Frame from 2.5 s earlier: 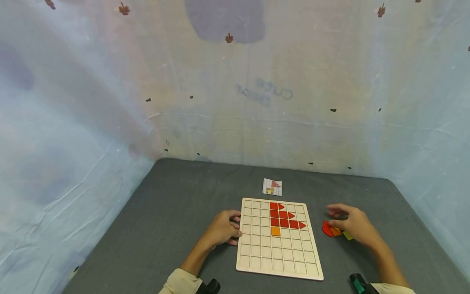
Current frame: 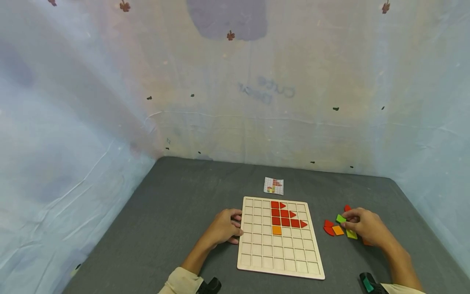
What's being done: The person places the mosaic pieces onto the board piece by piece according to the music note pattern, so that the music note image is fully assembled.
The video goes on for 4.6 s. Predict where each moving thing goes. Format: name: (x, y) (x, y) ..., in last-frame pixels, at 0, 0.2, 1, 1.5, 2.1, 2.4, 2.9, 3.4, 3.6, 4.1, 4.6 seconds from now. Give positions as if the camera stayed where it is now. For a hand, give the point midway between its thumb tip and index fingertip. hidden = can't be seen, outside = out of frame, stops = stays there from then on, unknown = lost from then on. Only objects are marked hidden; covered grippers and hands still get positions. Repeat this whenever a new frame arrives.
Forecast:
light green square tile: (341, 219) (338, 217) (311, 219) (300, 223) (288, 231) (282, 236) (279, 240) stops
right hand: (340, 223) (336, 221) (309, 223) (297, 229) (285, 235) (279, 240) (276, 243) (275, 242) (279, 239) (297, 228) (319, 222)

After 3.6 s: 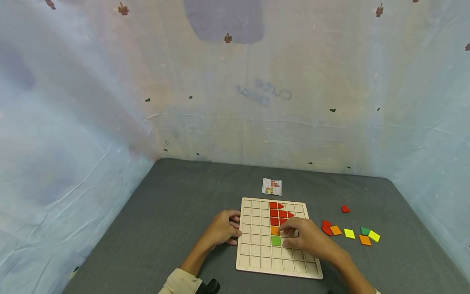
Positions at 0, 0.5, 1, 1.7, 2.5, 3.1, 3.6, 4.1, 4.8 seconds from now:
orange square tile: (336, 230) (336, 230) (336, 230) (336, 230) (337, 229) (333, 225) (323, 225) (311, 225) (292, 231)
right hand: (278, 239) (296, 228) (317, 222) (332, 230) (336, 232) (330, 229) (320, 228) (308, 229) (290, 234)

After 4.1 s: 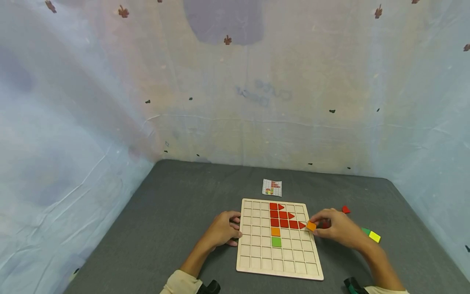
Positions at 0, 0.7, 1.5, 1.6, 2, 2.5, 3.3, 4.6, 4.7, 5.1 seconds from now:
orange square tile: (311, 226) (293, 232) (279, 246) (279, 247) (277, 253) stops
right hand: (308, 230) (290, 235) (276, 250) (275, 251) (274, 255) (274, 255) (297, 232) (327, 231) stops

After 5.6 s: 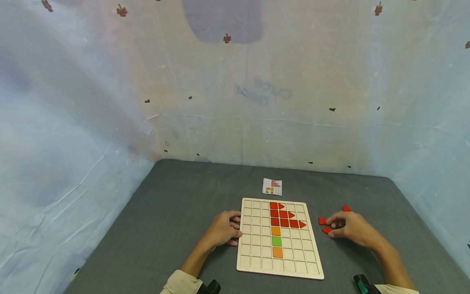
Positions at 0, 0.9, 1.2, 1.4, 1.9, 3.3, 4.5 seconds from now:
red quarter-circle tile: (327, 230) (322, 226) (313, 227) (308, 229) (295, 236) (277, 261) (277, 264)
right hand: (326, 232) (319, 230) (311, 231) (304, 233) (291, 239) (273, 263) (275, 259)

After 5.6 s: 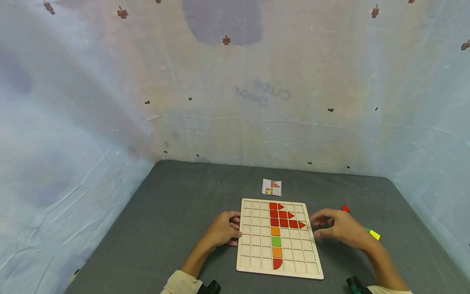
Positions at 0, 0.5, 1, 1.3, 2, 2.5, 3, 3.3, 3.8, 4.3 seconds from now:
yellow square tile: (350, 234) (350, 234) (350, 234) (349, 233) (351, 235) (341, 236) (321, 239) (312, 239) (296, 242) (281, 247)
right hand: (310, 229) (331, 226) (340, 229) (345, 232) (348, 237) (338, 239) (317, 242) (308, 244) (292, 246) (277, 251)

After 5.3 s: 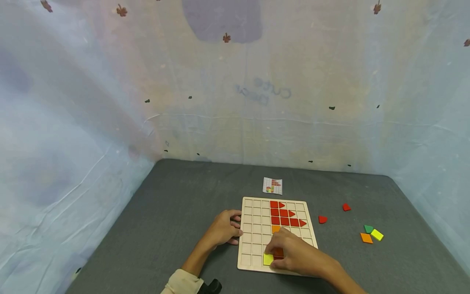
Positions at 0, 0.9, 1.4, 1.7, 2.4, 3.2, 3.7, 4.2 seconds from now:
right hand: (265, 264) (270, 260) (299, 244) (317, 236) (349, 228) (370, 230) (373, 235) (371, 234)

